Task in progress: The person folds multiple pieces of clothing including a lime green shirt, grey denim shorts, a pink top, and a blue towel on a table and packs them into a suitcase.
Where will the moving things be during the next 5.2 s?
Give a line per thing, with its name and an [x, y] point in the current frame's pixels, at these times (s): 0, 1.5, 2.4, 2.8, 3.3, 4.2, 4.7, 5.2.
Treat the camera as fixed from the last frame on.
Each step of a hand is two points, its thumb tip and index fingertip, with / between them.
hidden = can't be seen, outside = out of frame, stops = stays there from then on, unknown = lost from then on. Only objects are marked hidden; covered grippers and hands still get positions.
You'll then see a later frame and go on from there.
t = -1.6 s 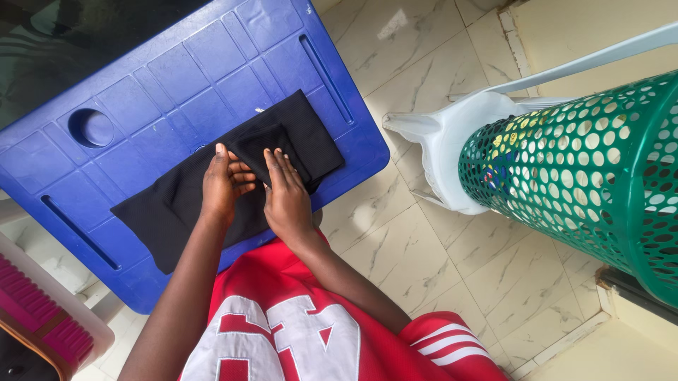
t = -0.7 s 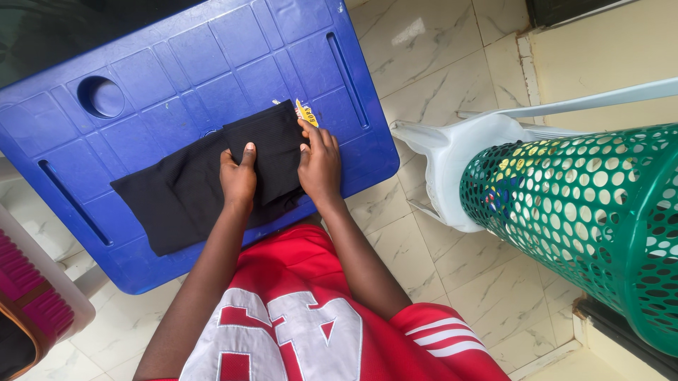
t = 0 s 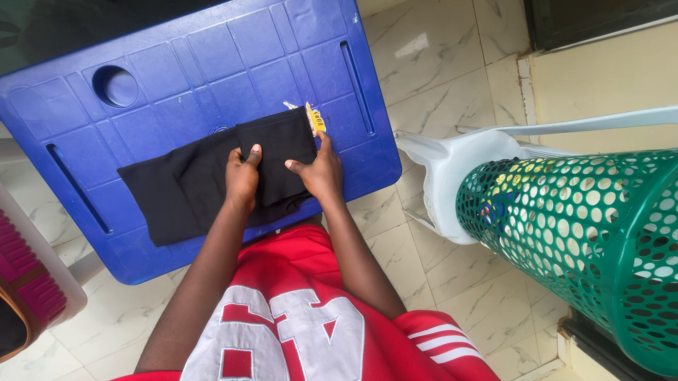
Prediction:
black ribbed garment: [219, 177] [181, 205] [101, 356] outside outside outside outside outside
left hand: [257, 146]/[256, 148] [178, 195]/[154, 188] [73, 296]/[104, 265] outside/[61, 292] outside outside outside outside
right hand: [287, 164]/[321, 133] [199, 215]/[207, 184] [105, 369]/[125, 248] outside/[54, 315] outside outside outside outside

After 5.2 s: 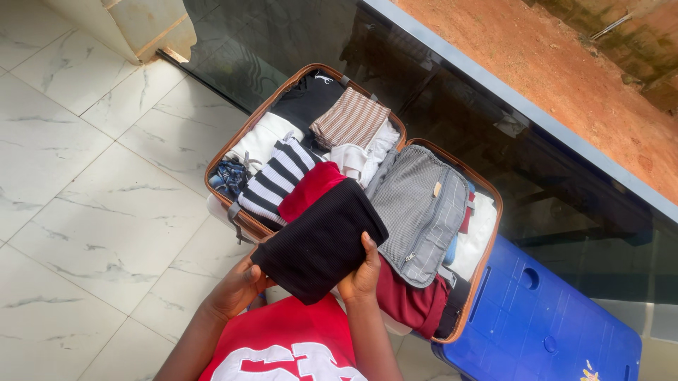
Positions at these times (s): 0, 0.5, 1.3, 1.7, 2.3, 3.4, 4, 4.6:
black ribbed garment: [321, 241] [295, 192] [302, 84] [302, 75] [298, 65] [328, 103] hidden hidden
left hand: [255, 264]/[279, 236] [232, 210]/[256, 202] [290, 79]/[286, 52] [306, 89]/[302, 66] [305, 94]/[301, 70] [337, 253]/[360, 232] outside outside
right hand: [365, 234]/[352, 221] [338, 184]/[327, 181] [331, 78]/[330, 92] [331, 72]/[333, 90] [301, 62]/[308, 61] [338, 262]/[362, 247] outside outside

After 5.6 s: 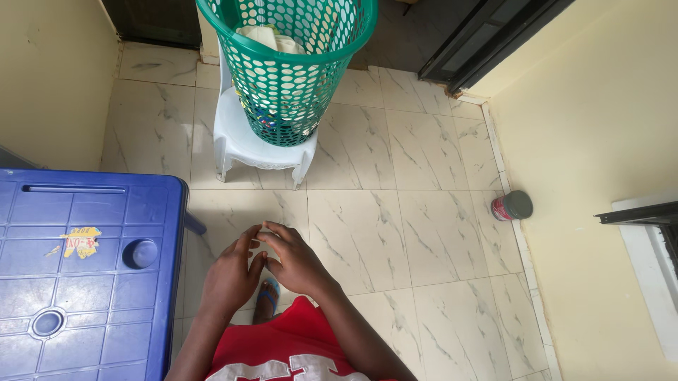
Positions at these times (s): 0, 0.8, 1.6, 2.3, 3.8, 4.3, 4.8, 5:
lime green shirt: hidden outside outside [291, 84] [281, 3] [114, 29] outside outside
left hand: [263, 255]/[257, 226] [266, 128]/[268, 105] [281, 121]/[274, 115] [281, 124]/[274, 104] [279, 66]/[275, 73] [75, 87]/[79, 99] outside outside
right hand: [269, 263]/[257, 237] [275, 130]/[268, 110] [297, 99]/[292, 92] [302, 113]/[296, 108] [294, 68]/[292, 64] [158, 37]/[151, 21] outside outside

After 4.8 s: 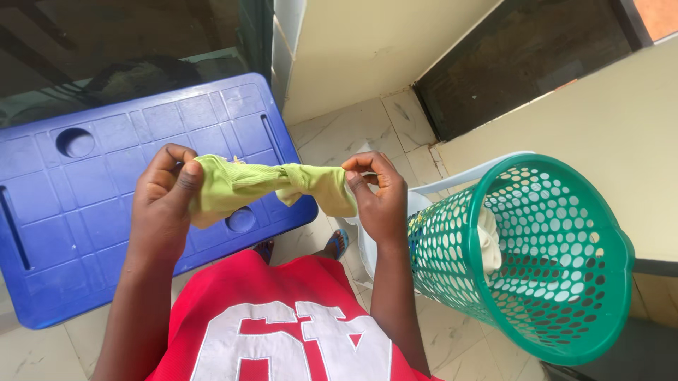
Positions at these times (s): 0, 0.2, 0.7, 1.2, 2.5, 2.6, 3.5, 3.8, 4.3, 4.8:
lime green shirt: [270, 184] [180, 187] [253, 216] [252, 191] [163, 163] [153, 162] [105, 205] [30, 238] [2, 244] [38, 216]
left hand: [195, 163]/[198, 168] [252, 208]/[241, 204] [236, 243]/[221, 230] [153, 257]/[148, 247] [116, 240]/[103, 219] [153, 256]/[142, 222] [73, 228]/[83, 224] [58, 288]/[63, 291] [1, 280]/[18, 264] outside
right hand: [341, 176]/[346, 165] [244, 228]/[243, 180] [275, 195]/[264, 191] [340, 137]/[335, 119] [240, 231]/[238, 226] [207, 246]/[201, 241] [228, 200]/[224, 185] [255, 202]/[258, 200] [177, 231]/[169, 222] [197, 163]/[200, 155]

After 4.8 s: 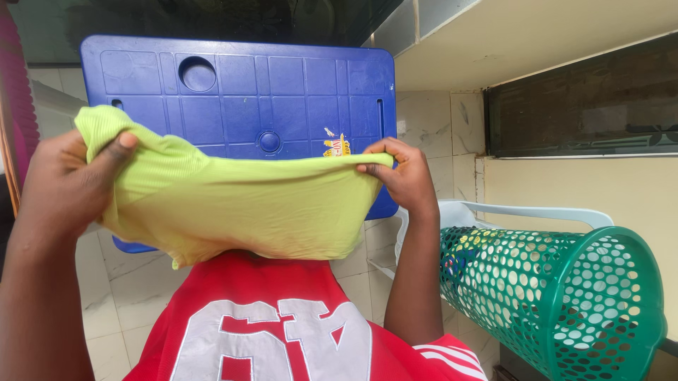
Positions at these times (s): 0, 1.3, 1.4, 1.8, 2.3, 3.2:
lime green shirt: [242, 201] [273, 112] [271, 110] [274, 123] [274, 120] [266, 118]
left hand: [127, 143]/[136, 144] [223, 198]/[210, 183] [239, 195]/[221, 178] [226, 207]/[228, 199] [221, 144]/[212, 140] [194, 183]/[190, 181]
right hand: [361, 168]/[365, 160] [348, 160]/[359, 150] [344, 162]/[347, 148] [346, 166]/[344, 164] [345, 148]/[350, 134] [351, 156]/[356, 140]

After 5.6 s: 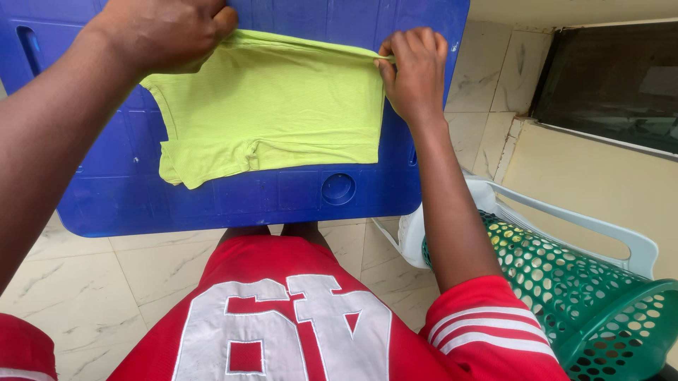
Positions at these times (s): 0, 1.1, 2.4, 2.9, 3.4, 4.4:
lime green shirt: [270, 106] [269, 115] [271, 114] [271, 115] [267, 108] [262, 123]
right hand: [376, 61]/[385, 54] [237, 128]/[236, 116] [235, 82]/[249, 62] [374, 95]/[402, 68] [374, 96]/[406, 84] [299, 158]/[313, 132]

